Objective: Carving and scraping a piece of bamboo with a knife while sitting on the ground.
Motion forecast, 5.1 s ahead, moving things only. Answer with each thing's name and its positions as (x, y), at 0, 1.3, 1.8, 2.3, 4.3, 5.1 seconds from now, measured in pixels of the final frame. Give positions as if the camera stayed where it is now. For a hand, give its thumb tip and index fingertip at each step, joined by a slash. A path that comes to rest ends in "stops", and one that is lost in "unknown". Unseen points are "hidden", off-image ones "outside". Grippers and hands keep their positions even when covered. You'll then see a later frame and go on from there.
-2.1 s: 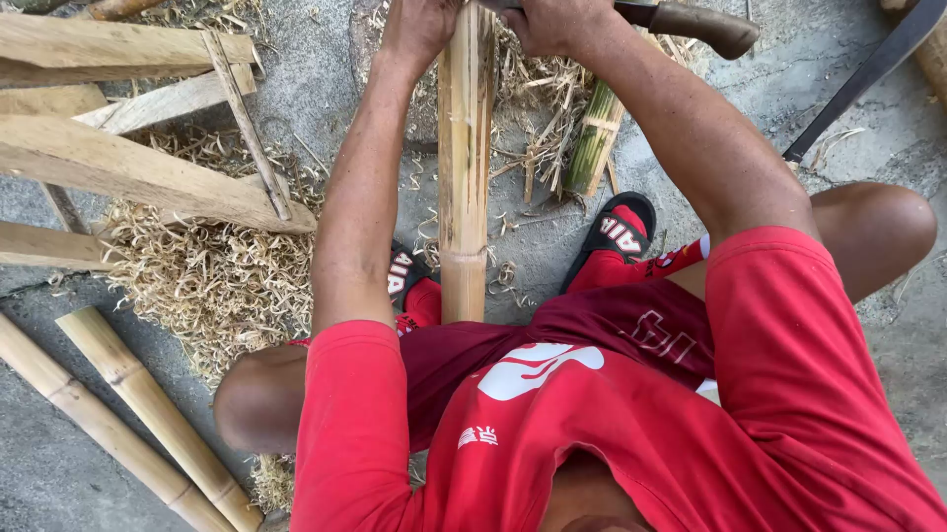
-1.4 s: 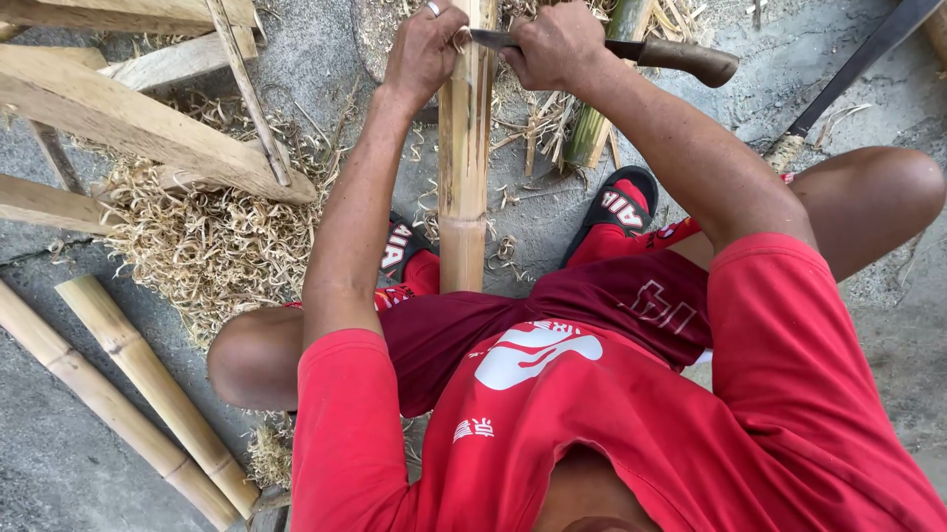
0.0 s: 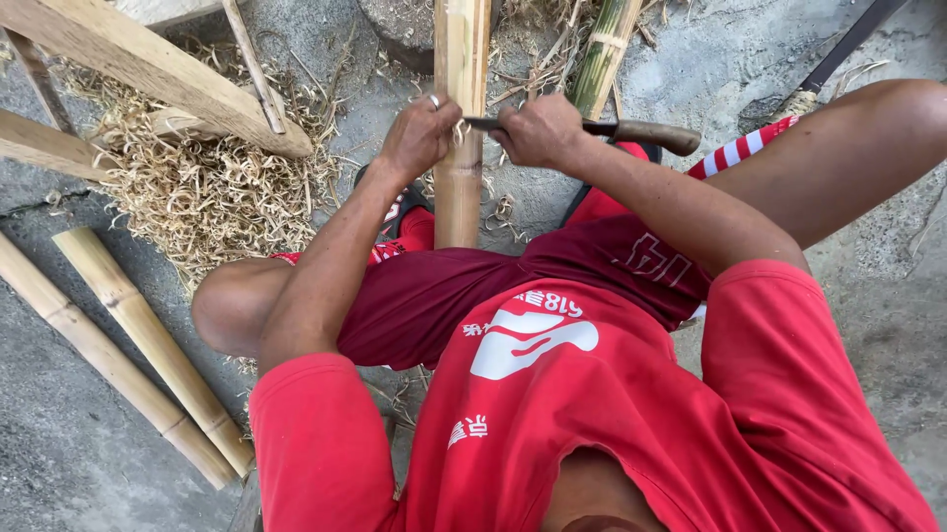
wooden-handled knife: (595, 129) hidden hidden outside outside outside
left hand: (453, 121)/(452, 119) outside unknown

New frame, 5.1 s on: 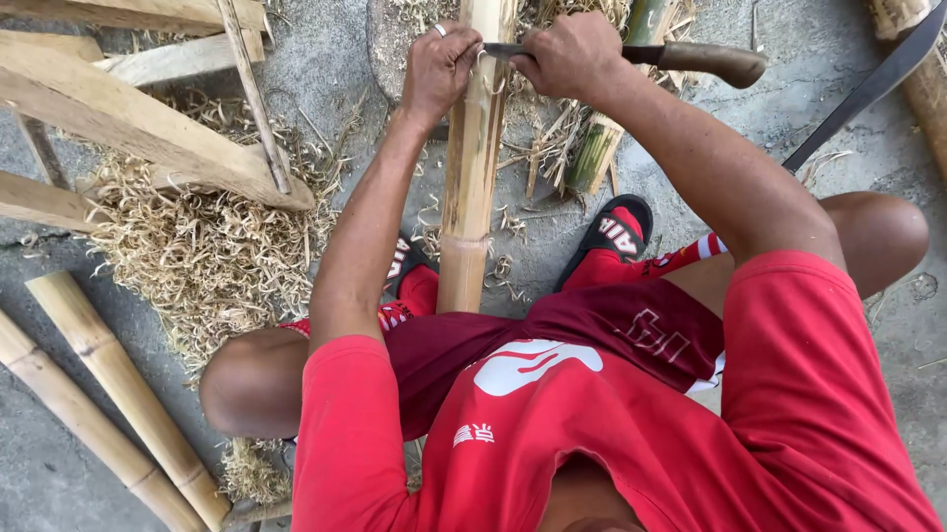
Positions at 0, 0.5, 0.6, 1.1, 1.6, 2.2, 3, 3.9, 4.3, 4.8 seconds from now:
wooden-handled knife: (633, 55) (619, 101) (612, 112) (596, 163) (584, 208) (620, 148) (595, 129) (566, 248) (570, 188) (548, 204)
left hand: (482, 43)/(483, 43) (476, 89)/(479, 92) (470, 101)/(476, 103) (467, 151)/(465, 152) (455, 198)/(458, 197) (438, 137)/(443, 122) (462, 112)/(457, 115) (445, 252)/(442, 247) (476, 227)/(430, 174) (468, 103)/(426, 53)
right hand: (519, 58)/(546, 52) (511, 105)/(541, 100) (509, 117)/(539, 111) (498, 168)/(529, 163) (488, 213)/(514, 205) (516, 128)/(542, 136) (492, 127)/(519, 126) (477, 265)/(500, 256) (553, 132)/(549, 154) (561, 126)/(541, 151)

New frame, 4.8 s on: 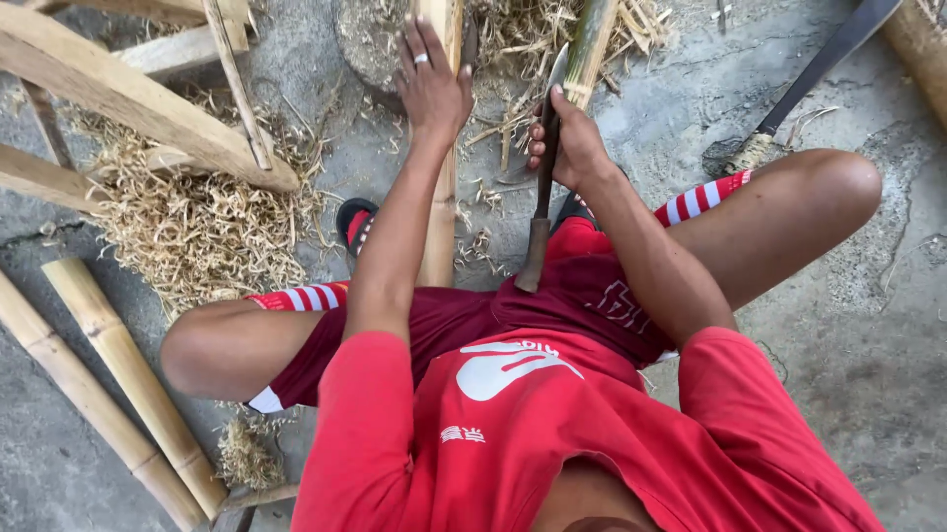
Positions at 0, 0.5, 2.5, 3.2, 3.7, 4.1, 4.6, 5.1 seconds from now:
wooden-handled knife: (546, 170) (543, 171) outside outside outside outside outside (559, 23)
left hand: (466, 73)/(422, 21) (458, 117)/(416, 46) outside outside outside outside outside (422, 13)/(429, 10)
right hand: (557, 89)/(538, 115) (564, 95)/(546, 99) outside outside outside outside outside (468, 27)/(493, 29)

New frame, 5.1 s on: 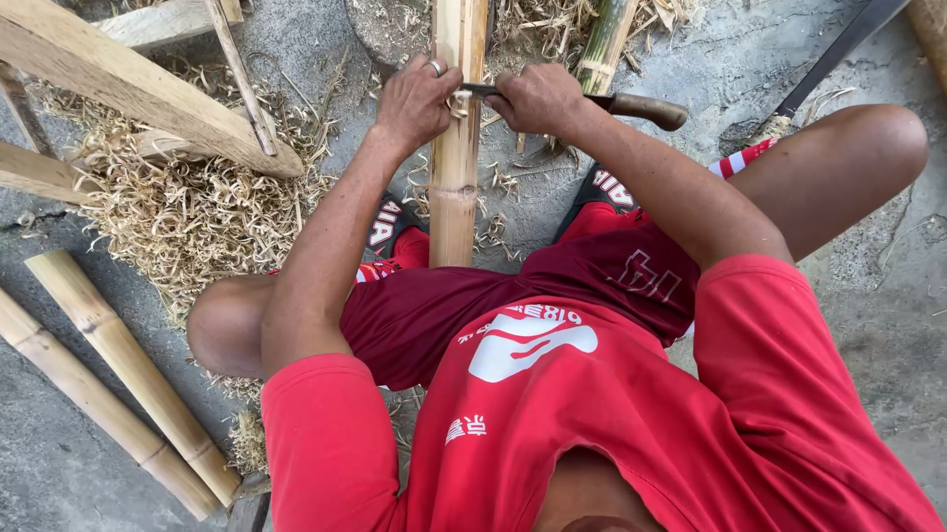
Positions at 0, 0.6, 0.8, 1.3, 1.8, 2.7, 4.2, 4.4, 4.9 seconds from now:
wooden-handled knife: (584, 100) (580, 152) (574, 173) (563, 205) (558, 225) (573, 167) (553, 182) (549, 166) (552, 167)
left hand: (439, 89)/(447, 87) (445, 144)/(448, 140) (448, 173)/(446, 168) (439, 203)/(440, 200) (443, 227)/(441, 227) (441, 169)/(430, 174) (459, 145)/(460, 156) (447, 114)/(455, 129) (197, 10)/(242, 26)
right hand: (487, 102)/(513, 100) (486, 154)/(512, 150) (481, 181)/(507, 177) (475, 212)/(500, 205) (474, 241)/(494, 232) (512, 145)/(533, 153) (493, 186)/(485, 140) (501, 160)/(510, 110) (501, 159)/(516, 107)

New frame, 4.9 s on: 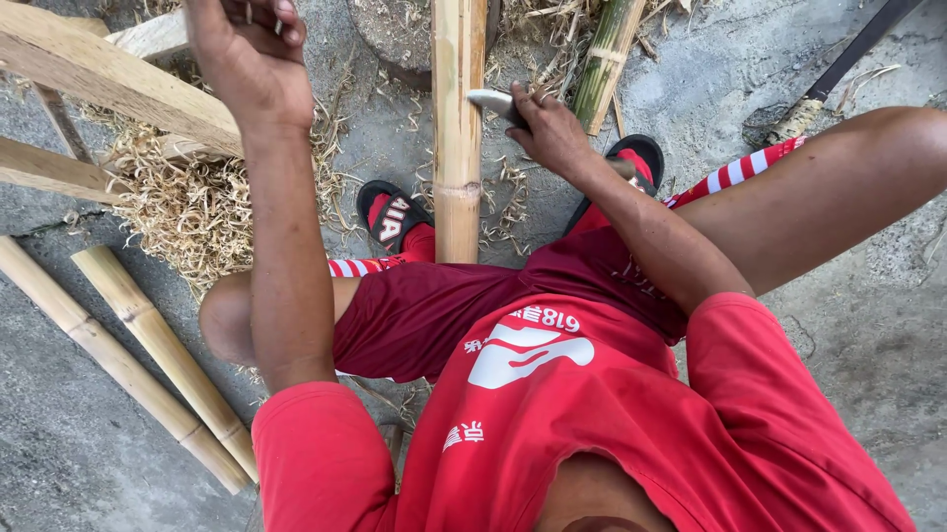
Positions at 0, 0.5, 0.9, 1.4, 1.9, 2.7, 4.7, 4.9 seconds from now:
wooden-handled knife: (559, 137) (550, 131) (540, 122) (537, 112) (532, 74) (548, 74) outside outside
left hand: outside (337, 18)/outside (355, 26)/(336, 5) (363, 31)/(338, 6) (387, 40)/(361, 18) (468, 41)/(443, 30) outside outside
right hand: (507, 131)/(521, 77) (495, 133)/(496, 83) (492, 125)/(501, 71) (491, 116)/(501, 66) (487, 75)/(504, 18) (522, 36)/(545, 1) outside outside

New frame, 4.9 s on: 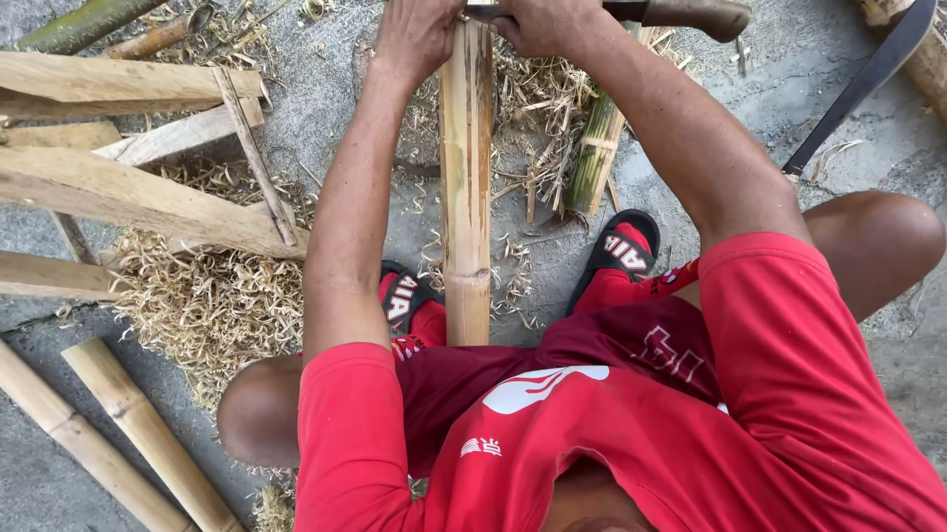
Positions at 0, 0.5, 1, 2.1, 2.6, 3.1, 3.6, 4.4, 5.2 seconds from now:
wooden-handled knife: (621, 10) (606, 41) (592, 85) (575, 131) (572, 158) (570, 203) (565, 251) (585, 175) hidden
curled bamboo shaving: hidden hidden hidden (444, 160) (444, 160) (444, 160) (447, 300) (347, 218) hidden
left hand: (446, 6)/(459, 7) (446, 38)/(452, 38) (445, 83)/(448, 80) (437, 132)/(445, 122) (442, 150)/(444, 145) (447, 207)/(447, 204) (444, 270)/(446, 252) (333, 163)/(388, 157) outside
right hand: (495, 27)/(498, 12) (496, 54)/(516, 48) (490, 91)/(507, 83) (477, 140)/(497, 133) (477, 159)/(501, 155) (480, 213)/(503, 205) (481, 262)/(501, 253) (554, 122)/(559, 144) unknown

